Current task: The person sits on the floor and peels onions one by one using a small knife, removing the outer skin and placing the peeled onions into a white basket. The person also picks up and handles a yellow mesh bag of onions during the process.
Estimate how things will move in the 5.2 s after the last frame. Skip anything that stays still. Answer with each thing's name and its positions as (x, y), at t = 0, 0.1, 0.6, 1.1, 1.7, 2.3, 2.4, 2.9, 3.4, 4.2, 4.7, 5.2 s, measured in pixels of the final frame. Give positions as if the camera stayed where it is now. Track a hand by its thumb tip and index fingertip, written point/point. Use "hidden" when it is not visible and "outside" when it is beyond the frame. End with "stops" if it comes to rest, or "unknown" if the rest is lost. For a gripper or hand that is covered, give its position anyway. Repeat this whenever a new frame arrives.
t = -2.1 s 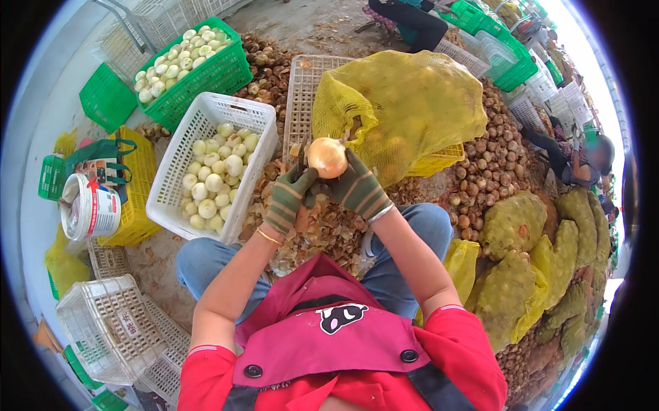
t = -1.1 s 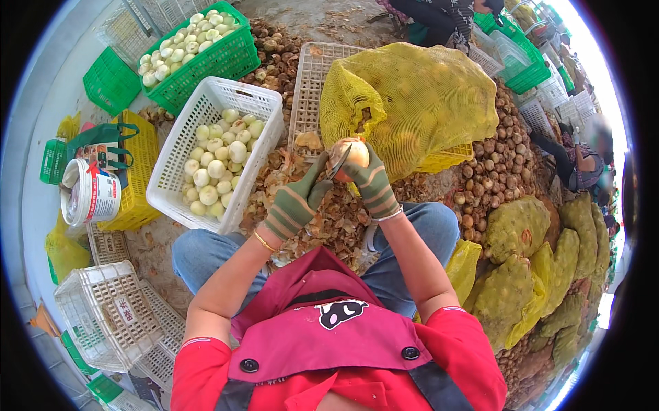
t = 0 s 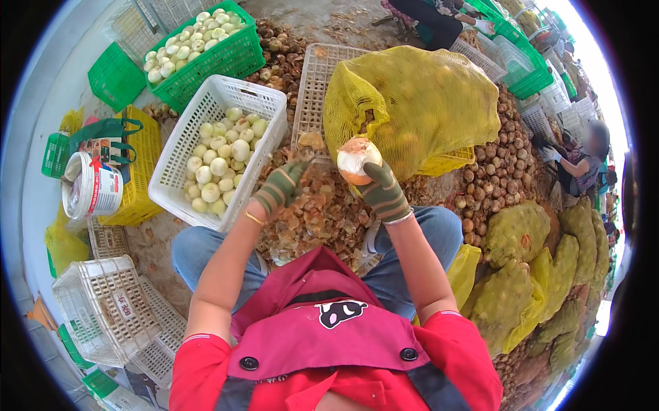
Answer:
large onion: (358, 161) (353, 160) (344, 169) (345, 168) (343, 172) (341, 175) (339, 176) (341, 176) (339, 173) (339, 165) (357, 152) (348, 162)
small knife with wooden handle: (306, 162) (308, 161) (330, 161) (333, 173) (317, 164) (311, 162) (325, 177) (302, 157) (299, 156) (280, 151) (333, 172) (326, 160)
left hand: (304, 165)/(307, 161) (310, 174)/(314, 155) (324, 172)/(325, 148) (326, 176)/(330, 152) (318, 171)/(318, 147) (306, 175)/(312, 153) (316, 179)/(322, 156) (303, 162)/(305, 145) (299, 150)/(307, 168) (294, 146)/(296, 153) (328, 181)/(322, 153) (324, 172)/(320, 154)
right hand: (369, 164)/(352, 143) (360, 166)/(348, 144) (340, 176)/(338, 153) (334, 182)/(343, 157) (340, 181)/(345, 158) (341, 184)/(340, 161) (340, 187)/(340, 163) (344, 183)/(341, 161) (351, 181)/(336, 157) (333, 167)/(338, 147) (359, 149)/(351, 138) (346, 160)/(340, 148)

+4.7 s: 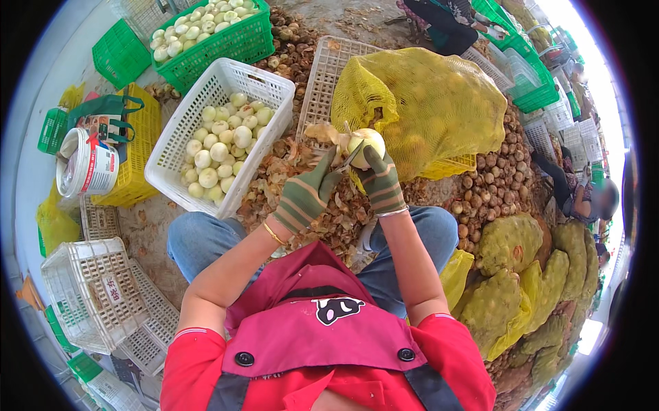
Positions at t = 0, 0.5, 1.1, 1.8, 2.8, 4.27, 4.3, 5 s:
large onion: (366, 148) (356, 158) (353, 162) (346, 169) (349, 167) (349, 167) (347, 168) (348, 175)
small knife with wooden handle: (341, 166) (334, 153) (318, 152) (302, 141) (335, 165) (301, 142) (302, 139) (310, 164)
left hand: (334, 176)/(331, 146) (331, 166)/(328, 147) (320, 162)/(321, 135) (303, 146)/(307, 138) (330, 170)/(337, 148) (306, 143)/(314, 144) (302, 140)/(312, 146) (313, 181)/(312, 152)
right hand: (369, 145)/(360, 134) (355, 155)/(349, 143) (365, 161)/(344, 151) (347, 183)/(340, 149) (342, 174)/(344, 154) (343, 184)/(348, 146) (341, 188)/(347, 146) (338, 190)/(354, 156)

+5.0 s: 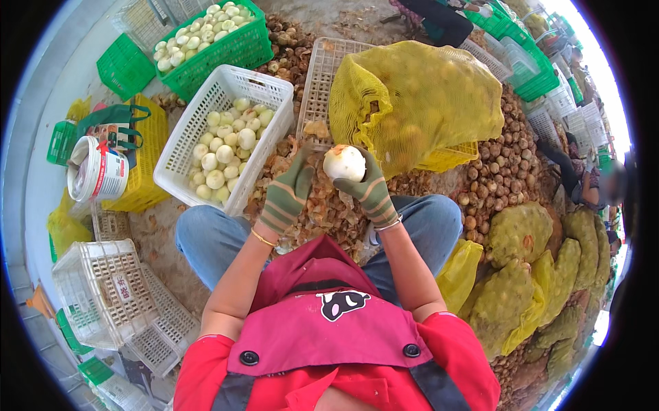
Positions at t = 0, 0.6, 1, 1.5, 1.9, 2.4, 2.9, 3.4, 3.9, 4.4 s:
large onion: (344, 165) (336, 189) (340, 189) (346, 189) (345, 193) (343, 193) (350, 185) (359, 187) (345, 196) (344, 199)
small knife with wooden handle: (307, 156) (319, 176) (325, 187) (297, 165) (310, 183) (317, 181) (335, 196) (300, 171) (322, 194) (315, 190)
left hand: (310, 172)/(307, 145) (312, 188)/(315, 165) (321, 196)/(320, 173) (296, 173)/(298, 166) (327, 187)/(321, 175) (330, 188)/(326, 193) (333, 202)/(330, 172) (305, 179)/(298, 165) (336, 204)/(329, 184) (321, 196)/(321, 187)
right hand: (335, 179)/(349, 147) (326, 207)/(338, 171) (328, 206)/(339, 173) (359, 203)/(340, 172) (351, 212)/(346, 171) (356, 205)/(340, 175) (342, 198)/(356, 168) (353, 194)/(365, 169) (338, 209)/(348, 177) (346, 206)/(345, 181)

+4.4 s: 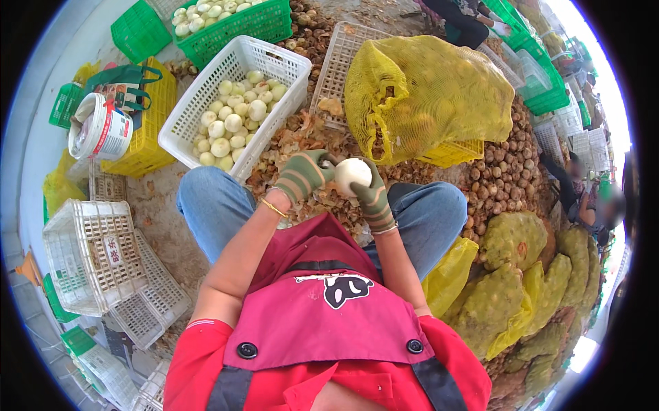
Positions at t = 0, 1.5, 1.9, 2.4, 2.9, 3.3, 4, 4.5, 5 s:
small knife with wooden handle: (325, 163) (302, 173) (305, 171) (321, 152) (276, 156) (293, 172) (323, 171) (342, 189) (330, 176)
smaller onion: hidden hidden (391, 81) hidden hidden hidden (347, 167) (359, 169) (350, 175)
left hand: (331, 170)/(332, 162) (311, 177)/(301, 164) (313, 176)/(308, 162) (324, 147)/(323, 140) (276, 141)/(290, 143) (294, 156)/(306, 164) (325, 182)/(319, 161) (337, 200)/(330, 169) (330, 180)/(327, 165)
right hand: (356, 182)/(356, 159) (398, 115)/(406, 111) (386, 75)/(393, 75) (358, 117)/(363, 110) (342, 164)/(345, 169) (333, 174)/(347, 166) (356, 168)/(343, 154) (361, 173)/(358, 156) (359, 177)/(343, 162)

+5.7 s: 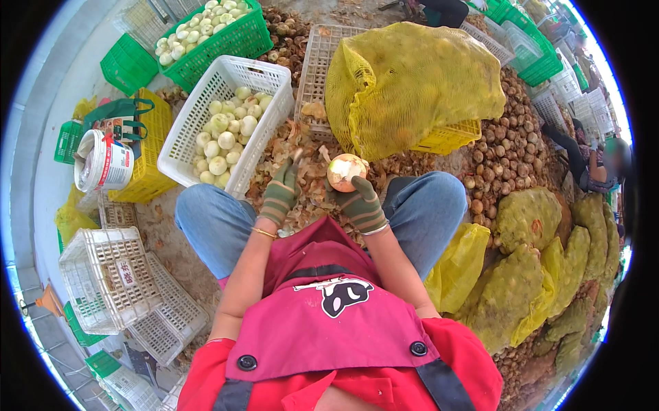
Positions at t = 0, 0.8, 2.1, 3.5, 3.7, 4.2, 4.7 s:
small knife with wooden handle: (295, 165) (320, 175) (320, 176) (317, 177) (327, 180) (327, 174) (300, 168)
left hand: (293, 168)/(292, 160) (317, 180)/(317, 161) (325, 184)/(321, 159) (316, 186)/(309, 165) (329, 192)/(322, 168) (331, 180)/(320, 164) (303, 170)/(299, 163)
right hand: (358, 175)/(339, 163) (345, 180)/(335, 164) (343, 183)/(340, 159) (350, 165)/(346, 154) (350, 165)/(343, 155) (338, 166)/(344, 156) (347, 172)/(335, 165)

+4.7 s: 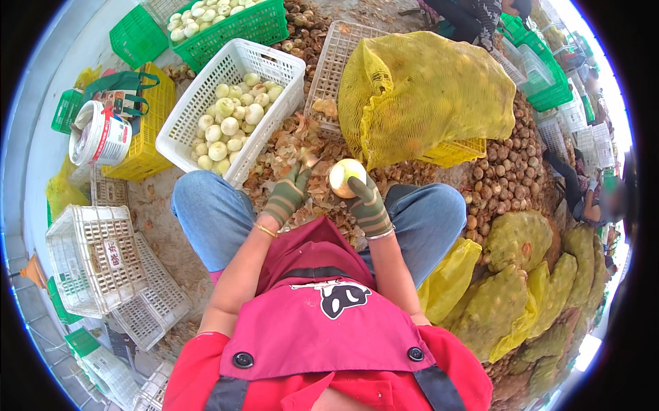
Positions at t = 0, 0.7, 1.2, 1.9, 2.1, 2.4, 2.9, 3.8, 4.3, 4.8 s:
small knife with wooden handle: (304, 165) (333, 173) (341, 180) (317, 163) (286, 164) (339, 179) (321, 169) (297, 152) (302, 147) (339, 177)
left hand: (306, 168)/(302, 160) (326, 179)/(330, 165) (334, 189)/(338, 165) (310, 171)/(313, 156) (287, 166)/(285, 150) (334, 185)/(334, 158) (324, 179)/(320, 149) (309, 160)/(299, 156) (308, 156)/(298, 155) (334, 183)/(334, 157)
right hand: (354, 177)/(341, 167) (361, 177)/(344, 162) (344, 183)/(346, 164) (357, 175)/(342, 157) (359, 181)/(350, 159) (337, 186)/(352, 161) (348, 182)/(350, 161) (365, 178)/(349, 160) (369, 173)/(351, 158) (345, 177)/(358, 157)

